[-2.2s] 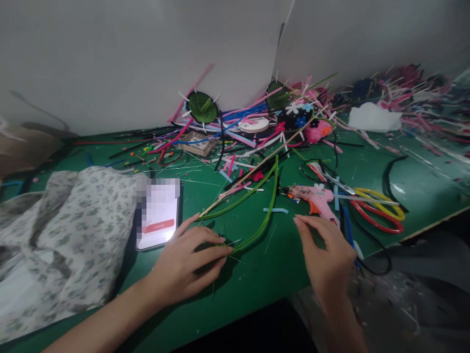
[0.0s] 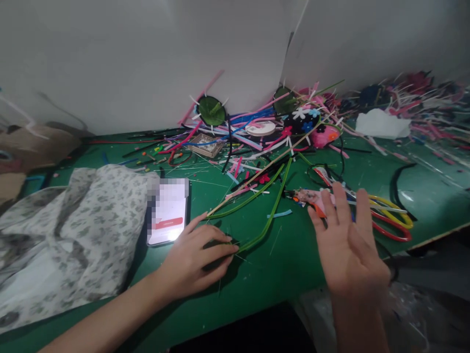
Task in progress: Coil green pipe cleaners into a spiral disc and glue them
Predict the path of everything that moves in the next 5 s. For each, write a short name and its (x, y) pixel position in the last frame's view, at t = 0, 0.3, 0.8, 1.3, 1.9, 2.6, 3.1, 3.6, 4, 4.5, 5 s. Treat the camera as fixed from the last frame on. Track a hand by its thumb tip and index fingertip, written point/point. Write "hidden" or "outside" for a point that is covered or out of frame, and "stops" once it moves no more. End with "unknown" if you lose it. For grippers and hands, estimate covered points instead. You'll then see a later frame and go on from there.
green pipe cleaner spiral with long tail: (249, 244) (249, 246) (242, 253) (240, 265) (237, 263) (238, 263) (237, 268) stops
left hand: (227, 255)/(238, 251) (227, 257)/(238, 251) (229, 263)/(234, 251) (229, 278)/(235, 266) (230, 275)/(235, 265) (230, 275)/(236, 264) (230, 275)/(234, 264) (229, 285)/(234, 263) (225, 283)/(235, 261) (223, 279)/(235, 261) (225, 276)/(234, 260)
right hand: (349, 220)/(365, 187) (281, 237)/(274, 228) (253, 238)/(251, 236) (247, 251)/(244, 230) (246, 241)/(246, 219) (244, 240)/(255, 227) (246, 260)/(267, 260) (249, 261)/(268, 266) (250, 261)/(271, 267) (251, 261)/(266, 263) (251, 262)/(265, 264)

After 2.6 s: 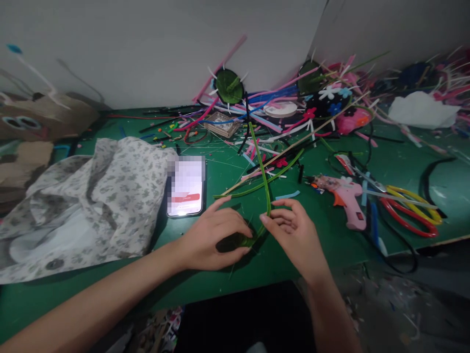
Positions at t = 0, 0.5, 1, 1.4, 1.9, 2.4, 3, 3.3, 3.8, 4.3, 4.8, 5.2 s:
green pipe cleaner spiral with long tail: (256, 238) (254, 242) (252, 244) (252, 243) (252, 242) (252, 241) (252, 241) (253, 240) (253, 242) (257, 244) (265, 246) (264, 249)
left hand: (248, 248)/(254, 239) (247, 248)/(252, 239) (246, 257)/(252, 237) (242, 254)/(253, 236) (241, 251)/(254, 235) (243, 248)/(253, 235) (244, 248)/(252, 235) (244, 249)/(253, 234) (237, 252)/(253, 233) (252, 261)/(246, 236) (260, 265)/(268, 237) (262, 277)/(272, 235)
right hand: (263, 217)/(273, 207) (265, 236)/(285, 239) (266, 238)/(285, 244) (267, 238)/(288, 245) (269, 237)/(284, 241) (268, 238)/(282, 242) (270, 236)/(280, 237) (270, 237)/(276, 234) (304, 239)/(313, 225) (283, 218)/(287, 208) (284, 225)/(284, 214) (281, 226)/(284, 215)

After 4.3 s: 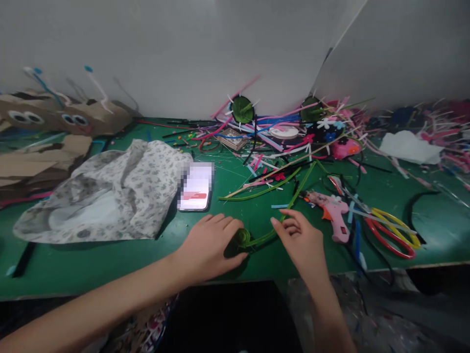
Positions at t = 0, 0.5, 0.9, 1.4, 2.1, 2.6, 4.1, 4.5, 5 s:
green pipe cleaner spiral with long tail: (250, 240) (256, 242) (256, 244) (254, 244) (252, 245) (252, 246) (261, 211) stops
pink hot glue gun: (333, 208) (333, 208) (333, 208) (333, 208) (333, 208) (333, 208) (319, 216) (314, 220) (312, 220)
left hand: (244, 253)/(242, 232) (250, 258)/(260, 234) (251, 265)/(263, 232) (252, 262)/(261, 232) (240, 255)/(259, 231) (241, 254)/(256, 233) (254, 222)/(261, 202) stops
right hand: (275, 220)/(279, 214) (274, 225)/(276, 218) (272, 227)/(276, 220) (273, 227)/(278, 220) (266, 254)/(261, 239) (263, 252)/(259, 251) (307, 228)/(324, 243) (302, 237)/(316, 255) (301, 236)/(315, 256)

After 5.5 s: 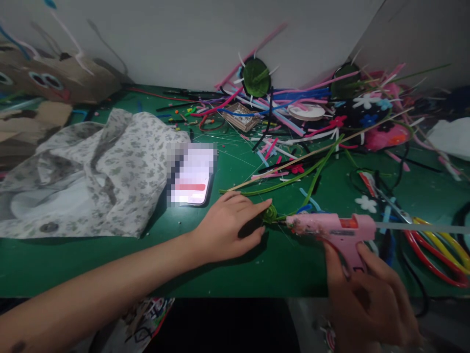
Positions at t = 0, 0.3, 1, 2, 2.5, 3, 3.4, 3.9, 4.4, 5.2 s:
green pipe cleaner spiral with long tail: (272, 215) (272, 214) (273, 214) (275, 215) (275, 216) (275, 219) (274, 225) stops
pink hot glue gun: (342, 232) (341, 233) (340, 234) (338, 244) (360, 250) (373, 224) stops
left hand: (263, 229)/(273, 203) (263, 224)/(273, 203) (264, 223)/(273, 203) (265, 223)/(274, 206) (264, 224)/(272, 206) (264, 227)/(274, 208) (264, 233)/(274, 216) stops
right hand: (327, 250)/(345, 284) (325, 251)/(344, 283) (326, 253)/(347, 287) (320, 254)/(340, 294) (342, 257)/(364, 298) (301, 235)/(293, 224) (287, 233)/(280, 230) (283, 227)/(280, 225) (284, 228)/(281, 229) (329, 248)/(354, 231)

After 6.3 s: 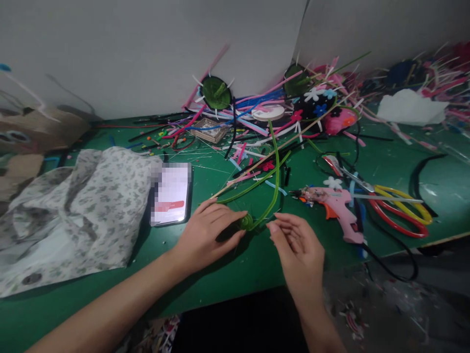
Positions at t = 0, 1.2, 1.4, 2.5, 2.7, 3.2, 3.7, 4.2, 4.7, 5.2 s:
green pipe cleaner spiral with long tail: (250, 223) (248, 228) (248, 228) (247, 228) (247, 228) (248, 231) stops
left hand: (242, 231)/(248, 215) (242, 235)/(247, 220) (242, 235)/(247, 220) (242, 236)/(246, 222) (242, 236)/(246, 222) (243, 239)/(246, 224) stops
right hand: (275, 226)/(276, 219) (259, 231)/(256, 230) (259, 231)/(255, 231) (259, 231)/(268, 216) (268, 226)/(275, 220) (266, 227)/(265, 219) (263, 231)/(255, 226) (266, 232)/(260, 227) (265, 229)/(267, 204) (271, 224)/(269, 205)

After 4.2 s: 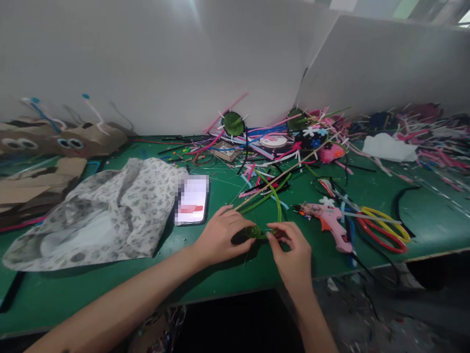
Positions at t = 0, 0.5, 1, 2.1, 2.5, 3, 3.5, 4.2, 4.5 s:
right hand: (272, 232)/(268, 229) (271, 231)/(274, 211) (277, 225)/(275, 212) (274, 227)/(274, 220) (272, 231)/(270, 221) stops

